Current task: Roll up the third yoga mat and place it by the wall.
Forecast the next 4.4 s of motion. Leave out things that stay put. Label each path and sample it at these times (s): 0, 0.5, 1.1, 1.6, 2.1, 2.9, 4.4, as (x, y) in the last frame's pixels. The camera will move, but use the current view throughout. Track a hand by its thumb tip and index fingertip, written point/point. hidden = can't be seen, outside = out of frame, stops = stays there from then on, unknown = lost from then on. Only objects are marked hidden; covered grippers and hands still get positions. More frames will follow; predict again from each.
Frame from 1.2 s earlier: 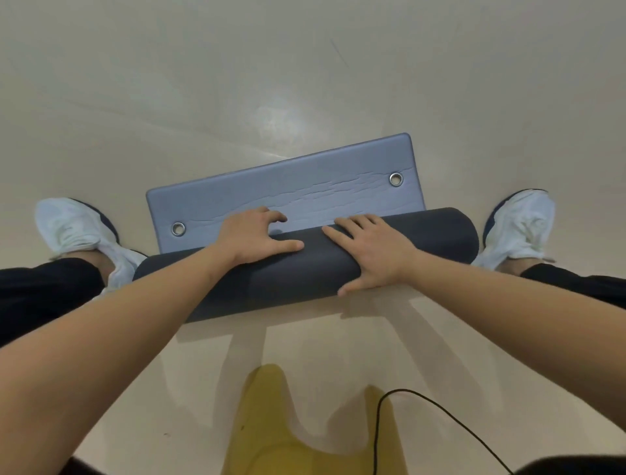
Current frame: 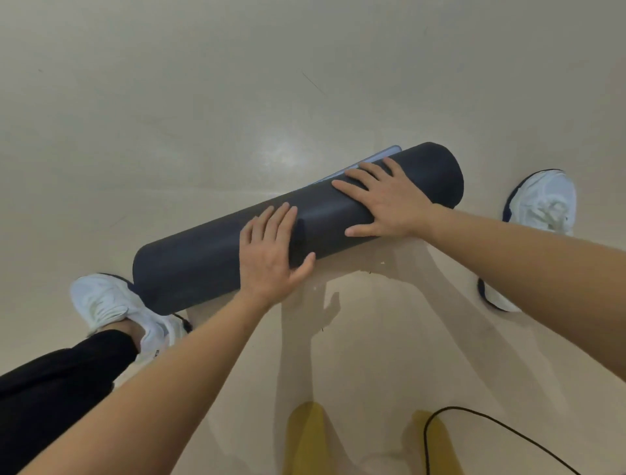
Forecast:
dark gray yoga mat: (298, 225) (291, 211) (272, 176) (239, 208) (249, 209) (222, 186) outside
left hand: (310, 251)/(289, 210) (316, 250)/(296, 197) (296, 183)/(276, 136) (344, 247)/(322, 212) (374, 270)/(329, 229) (285, 233)/(230, 162) outside
right hand: (345, 229)/(337, 180) (359, 178)/(374, 135) (395, 160)/(426, 98) (381, 217)/(401, 187) (382, 224)/(388, 194) (320, 169)/(344, 163) outside

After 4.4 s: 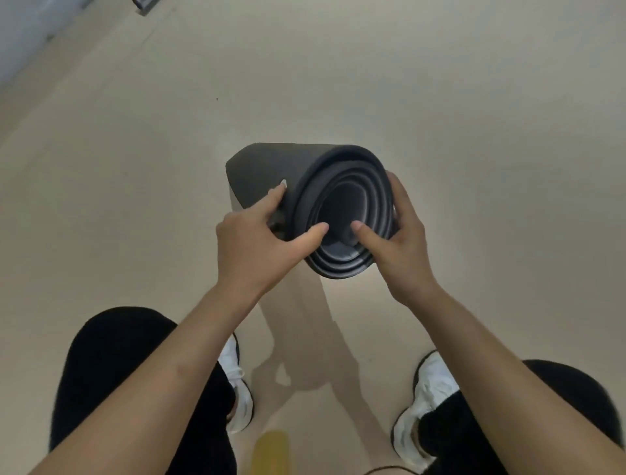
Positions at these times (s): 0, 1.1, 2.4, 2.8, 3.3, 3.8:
dark gray yoga mat: (311, 201) hidden outside outside outside outside

